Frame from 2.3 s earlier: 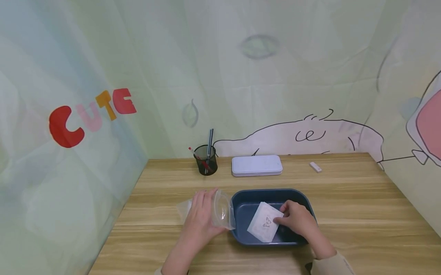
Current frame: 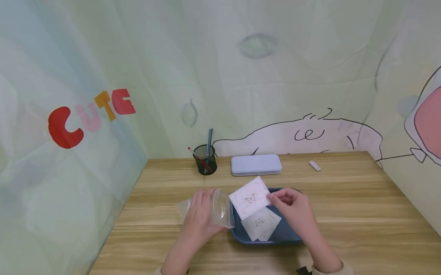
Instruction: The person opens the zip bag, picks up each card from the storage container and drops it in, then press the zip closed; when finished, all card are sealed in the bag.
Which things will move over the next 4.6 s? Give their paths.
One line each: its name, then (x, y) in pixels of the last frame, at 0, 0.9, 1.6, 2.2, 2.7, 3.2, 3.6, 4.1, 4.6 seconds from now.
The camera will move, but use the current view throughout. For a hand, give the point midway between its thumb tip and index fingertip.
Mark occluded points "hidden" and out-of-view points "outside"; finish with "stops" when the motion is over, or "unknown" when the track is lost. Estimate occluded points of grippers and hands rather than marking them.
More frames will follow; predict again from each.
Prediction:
white butterfly card: (250, 198) (231, 204) (225, 208) (223, 209) (221, 210) hidden hidden hidden hidden
right hand: (260, 195) (241, 203) (232, 207) (235, 204) (227, 208) (237, 206) (262, 213) (261, 219) (263, 214)

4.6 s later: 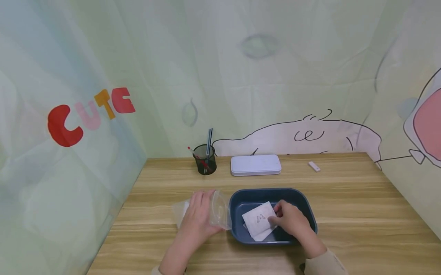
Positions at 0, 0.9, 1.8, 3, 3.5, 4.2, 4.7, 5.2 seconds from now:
white butterfly card: (260, 218) (249, 203) (232, 208) hidden hidden hidden hidden hidden
white butterfly card: (262, 235) (262, 235) (262, 235) (262, 235) (262, 235) (262, 235) (266, 222) (265, 218)
right hand: (263, 214) (257, 197) (235, 201) (226, 207) (250, 203) (264, 216) (264, 217) (263, 208)

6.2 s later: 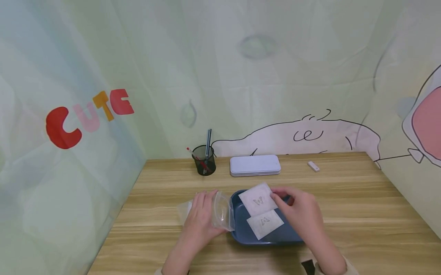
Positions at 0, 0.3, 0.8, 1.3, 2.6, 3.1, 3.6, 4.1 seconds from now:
white butterfly card: (258, 200) (251, 200) (240, 205) (232, 207) (221, 212) (220, 213) hidden hidden
right hand: (262, 192) (258, 194) (247, 196) (238, 198) (226, 207) (259, 208) (266, 217) (264, 218)

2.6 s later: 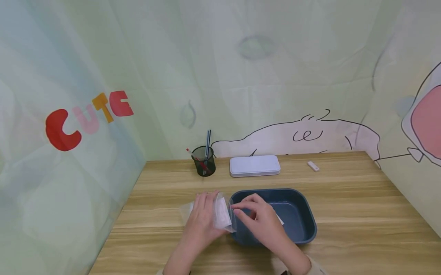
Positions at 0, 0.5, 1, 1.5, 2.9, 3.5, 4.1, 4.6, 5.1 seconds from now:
white butterfly card: (267, 222) (267, 222) (263, 223) (262, 224) (255, 203) (238, 205) (227, 208) (223, 210) hidden
right hand: (226, 207) (259, 208) (266, 218) (264, 219) (261, 194) (248, 198) (234, 202) (225, 204) (224, 205)

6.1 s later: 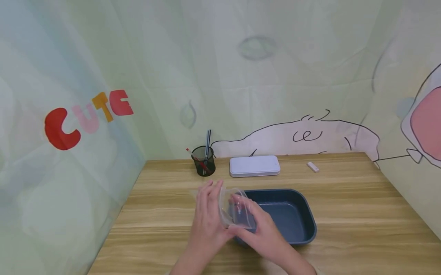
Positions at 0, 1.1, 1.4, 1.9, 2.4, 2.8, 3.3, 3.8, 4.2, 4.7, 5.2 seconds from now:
clear plastic zip bag: (227, 208) (260, 219) (260, 219) (257, 223) (258, 225) (257, 220) (258, 216) (257, 218) (255, 218) (238, 216) (204, 202)
left hand: (226, 202) (242, 207) (245, 202) (245, 201) (243, 202) (235, 200) (226, 196) (220, 197) (217, 196) (203, 185) (166, 169)
right hand: (224, 210) (253, 197) (254, 200) (250, 202) (250, 203) (255, 200) (266, 195) (271, 196) (266, 193) (246, 201) (230, 221)

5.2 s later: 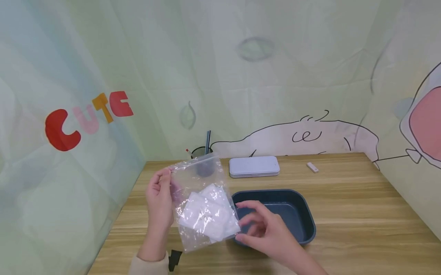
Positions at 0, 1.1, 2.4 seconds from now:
clear plastic zip bag: (203, 202) (195, 212) (195, 226)
left hand: (165, 169) (171, 181) (170, 192)
right hand: (229, 222) (206, 237) (208, 247)

